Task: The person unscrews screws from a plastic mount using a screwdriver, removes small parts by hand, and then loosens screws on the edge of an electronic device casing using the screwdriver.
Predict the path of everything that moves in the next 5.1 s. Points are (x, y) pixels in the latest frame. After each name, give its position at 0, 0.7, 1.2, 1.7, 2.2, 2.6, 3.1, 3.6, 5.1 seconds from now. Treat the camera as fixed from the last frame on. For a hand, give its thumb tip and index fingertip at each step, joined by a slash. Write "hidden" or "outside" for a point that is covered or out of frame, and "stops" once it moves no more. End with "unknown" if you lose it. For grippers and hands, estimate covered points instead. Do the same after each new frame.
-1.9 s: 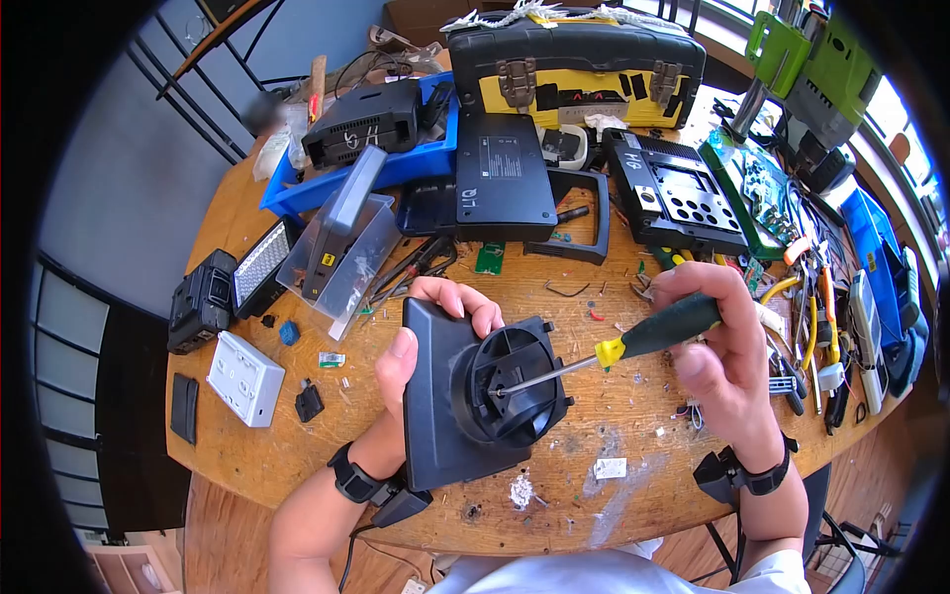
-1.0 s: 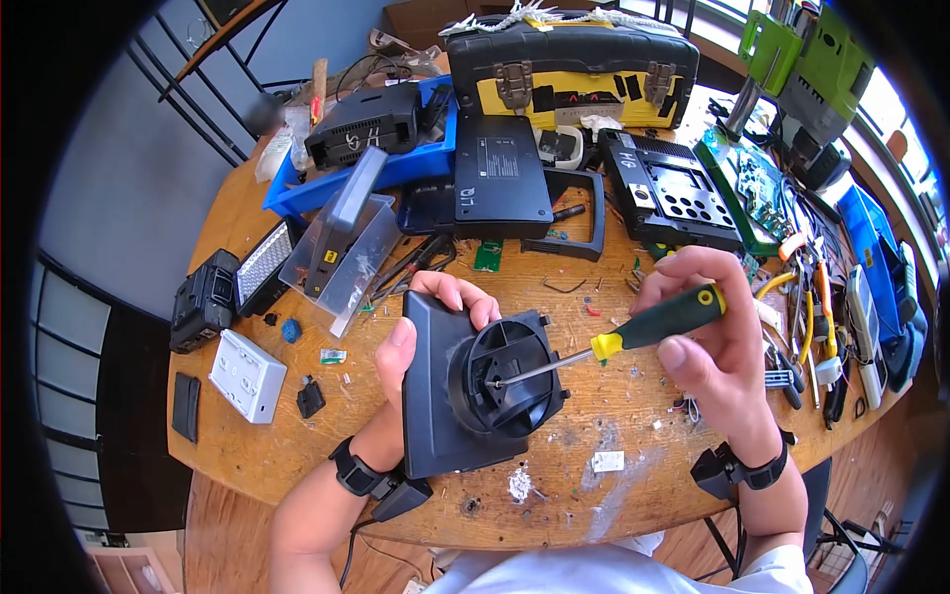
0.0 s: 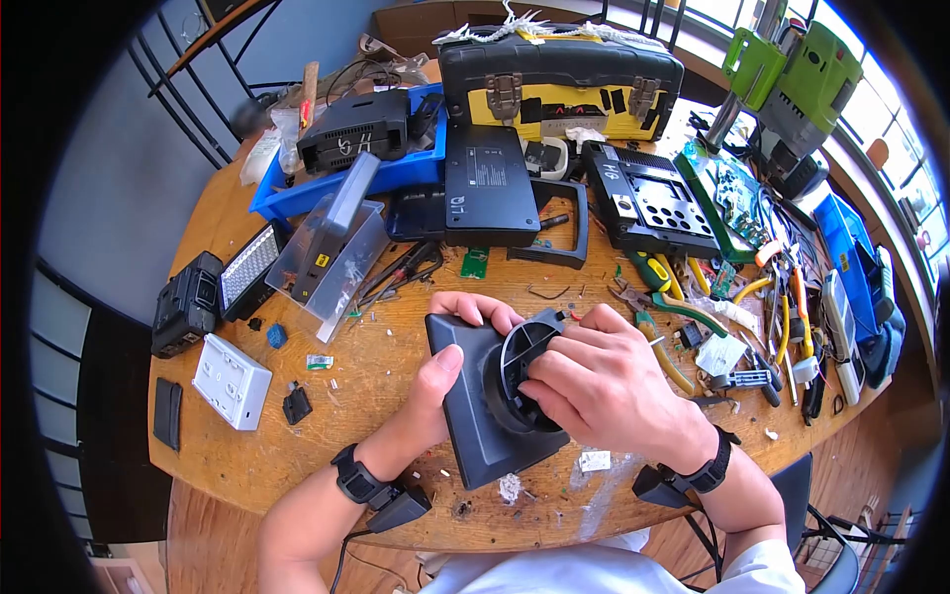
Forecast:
black plastic mount base: (493, 395) (511, 380) (507, 387) (516, 390) (513, 390) (516, 391) (513, 392) (511, 393) (504, 398)
green and yellow screwdriver: hidden (628, 341) (625, 352) (620, 361) (620, 357) (620, 359) (619, 341) hidden (651, 331)
small metal screw: (547, 355) (577, 319) (585, 332) (582, 342) (579, 342) (580, 343) (578, 323) (528, 380) hidden
left hand: (457, 353)/(474, 318) (471, 332)/(483, 298) (461, 325)/(471, 294) (514, 468)/(533, 353) (515, 453)/(529, 349) (493, 410)/(510, 382) (483, 422)/(493, 406) (483, 426)/(496, 408) (479, 418)/(493, 407)
right hand: (529, 389)/(557, 386) (592, 324)/(597, 319) (594, 340)/(599, 331) (589, 348)/(591, 338) (589, 348)/(590, 338) (588, 349)/(589, 340) (593, 329)/(591, 321) (556, 380)/(543, 366) (529, 385)/(528, 377)

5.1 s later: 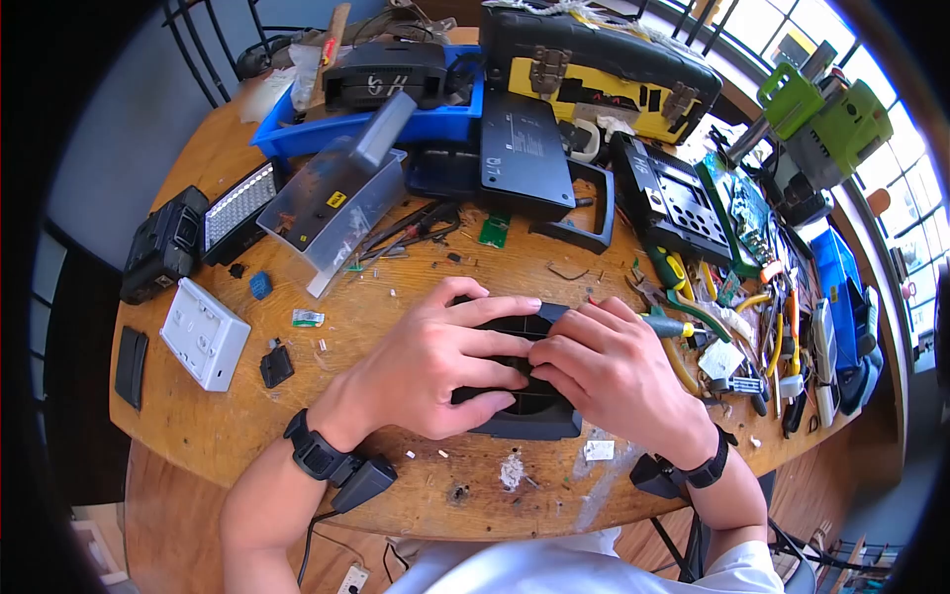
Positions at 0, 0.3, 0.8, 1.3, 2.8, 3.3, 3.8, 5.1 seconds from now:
left hand: (494, 396)/(512, 386) (496, 381)/(512, 374) (495, 383)/(512, 373) (494, 402)/(509, 387) (495, 387)/(497, 375) (494, 383)/(497, 376) (496, 386)/(502, 378) (490, 378)/(491, 370)
right hand: (550, 366)/(552, 357) (561, 383)/(554, 376) (557, 379)/(552, 368) (545, 371)/(549, 362) (536, 371)/(544, 357) (551, 374)/(545, 358) (537, 369)/(529, 352) (616, 278)/(614, 269)

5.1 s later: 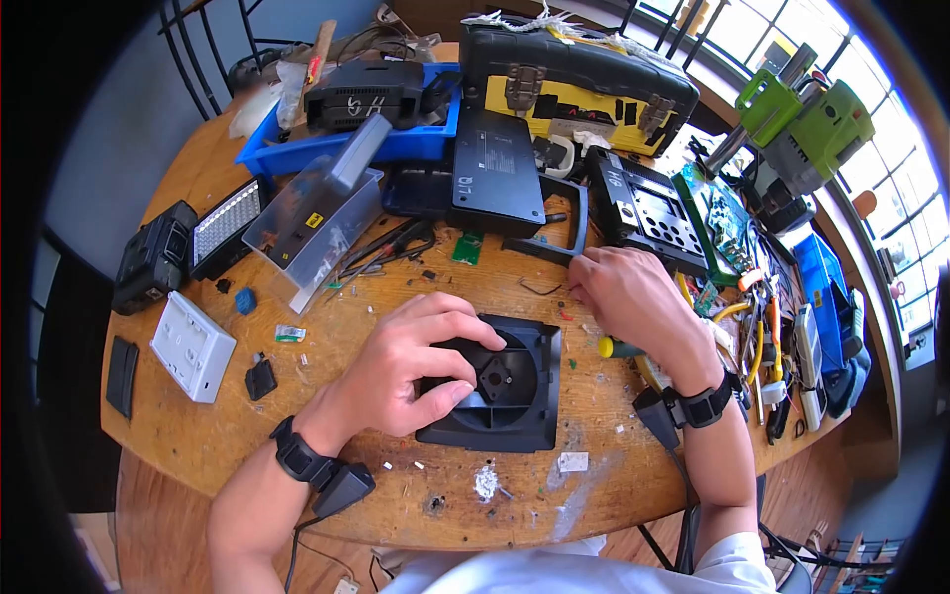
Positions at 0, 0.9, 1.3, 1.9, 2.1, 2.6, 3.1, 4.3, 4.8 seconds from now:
left hand: (460, 391)/(462, 384) (459, 359)/(454, 355) (457, 368)/(478, 324) (459, 367)/(481, 323) unknown
right hand: (588, 291)/(586, 282) (498, 381)/(482, 371) (506, 388)/(491, 375) (495, 387)/(500, 375) (490, 383)/(497, 372) (496, 384)/(499, 372) (487, 386)/(486, 368) (563, 345)/(576, 316) (573, 404)/(551, 312)

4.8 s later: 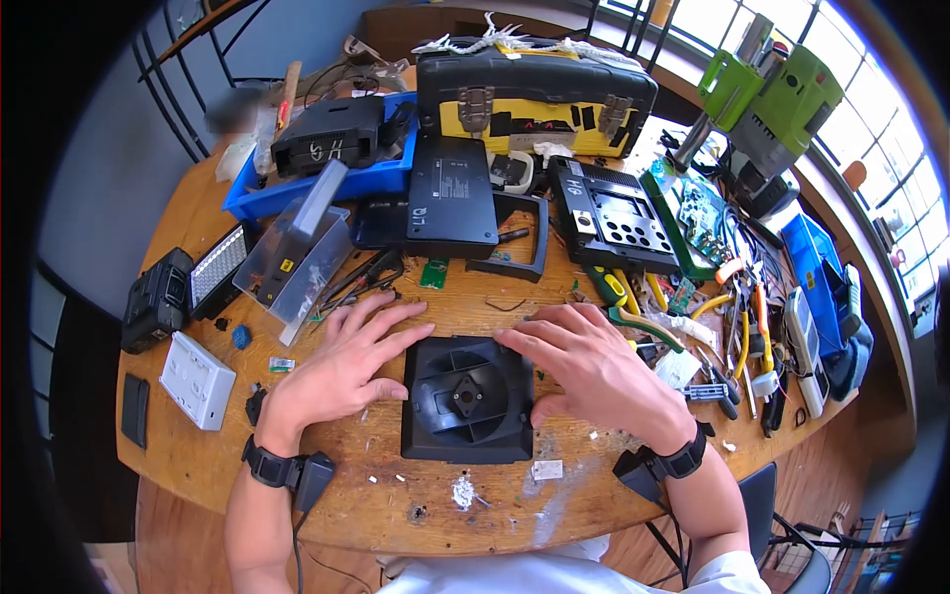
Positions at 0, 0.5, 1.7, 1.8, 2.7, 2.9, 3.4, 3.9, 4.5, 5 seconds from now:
black plastic mount base: (468, 398) (463, 400) (474, 396) (474, 395) (453, 380) (441, 376) (444, 395) (449, 391) stops
green and yellow screwdriver: (647, 350) (647, 350) (647, 350) (647, 350) (647, 350) (596, 354) (646, 318) (596, 338) (595, 350) (588, 397)
left hand: (401, 397)/(427, 329) (397, 461)/(440, 338) (425, 454)/(458, 330) (427, 452)/(461, 334) (398, 332)/(426, 330) (388, 328)/(414, 321) (370, 343)/(412, 337) (375, 340)/(410, 330) stops
right hand: (540, 414)/(507, 328) (537, 414)/(510, 331) (540, 357)/(531, 306) (541, 354)/(534, 310) (561, 335)/(570, 311) (571, 370)/(581, 333) (711, 298)/(691, 259) (616, 315)/(636, 279) (613, 330)/(643, 289) (610, 425)/(617, 409)

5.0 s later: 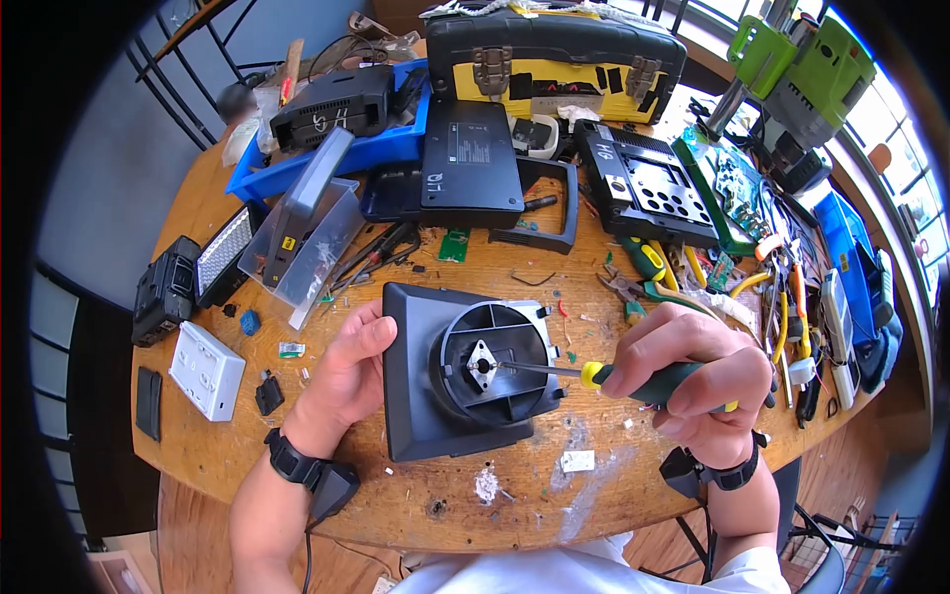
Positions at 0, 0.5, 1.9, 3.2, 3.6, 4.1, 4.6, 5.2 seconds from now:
black plastic mount base: (466, 371) (464, 367) (467, 374) (444, 372) (455, 366) (456, 368) (447, 374) (453, 379)
green and yellow screwdriver: (620, 379) (614, 371) (623, 344) (599, 350) (605, 336) (618, 335) (608, 363) (632, 338)
left hand: (387, 317)/(425, 304) (384, 316)/(422, 299) (373, 326)/(424, 303) (373, 324)/(389, 253) (367, 312)/(413, 278) (367, 322)/(411, 277) (358, 320)/(412, 271) (357, 340)/(418, 286)
right hand: (658, 424)/(667, 406) (644, 440)/(658, 420) (681, 358)/(685, 255) (612, 371)/(639, 324) (632, 350)/(658, 314) (641, 355)/(666, 302) (606, 400)/(662, 345) (716, 309)/(675, 311)

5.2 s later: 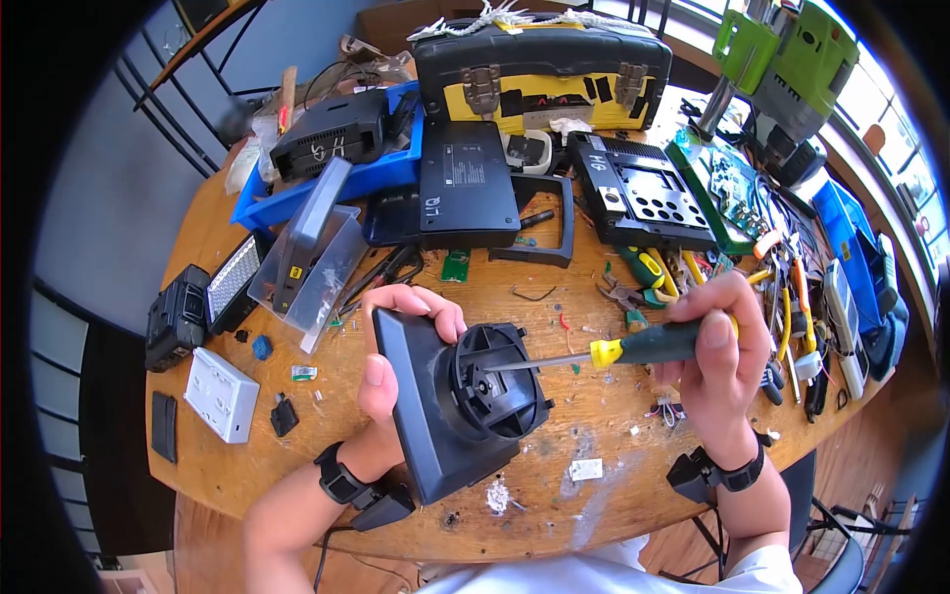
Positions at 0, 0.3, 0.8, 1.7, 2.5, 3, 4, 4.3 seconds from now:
black plastic mount base: (457, 396) (461, 404) (460, 406) (460, 409) (455, 419) (454, 416) (461, 413) (462, 416)
green and yellow screwdriver: (626, 349) (628, 365) (624, 367) (619, 362) (617, 379) (613, 373) (607, 372) (609, 367)
left hand: (364, 365)/(421, 309) (383, 373)/(432, 313) (374, 371)/(427, 314) (386, 374)/(426, 319) (378, 386)/(423, 320) (375, 385)/(417, 318) (365, 381)/(421, 321) (374, 378)/(424, 318)
right hand: (706, 316)/(669, 320) (716, 335)/(676, 324) (707, 337)/(667, 331) (664, 327)/(671, 321) (659, 405)/(672, 337) (636, 384)/(660, 337) (623, 379)/(656, 333) (622, 371)/(652, 326)

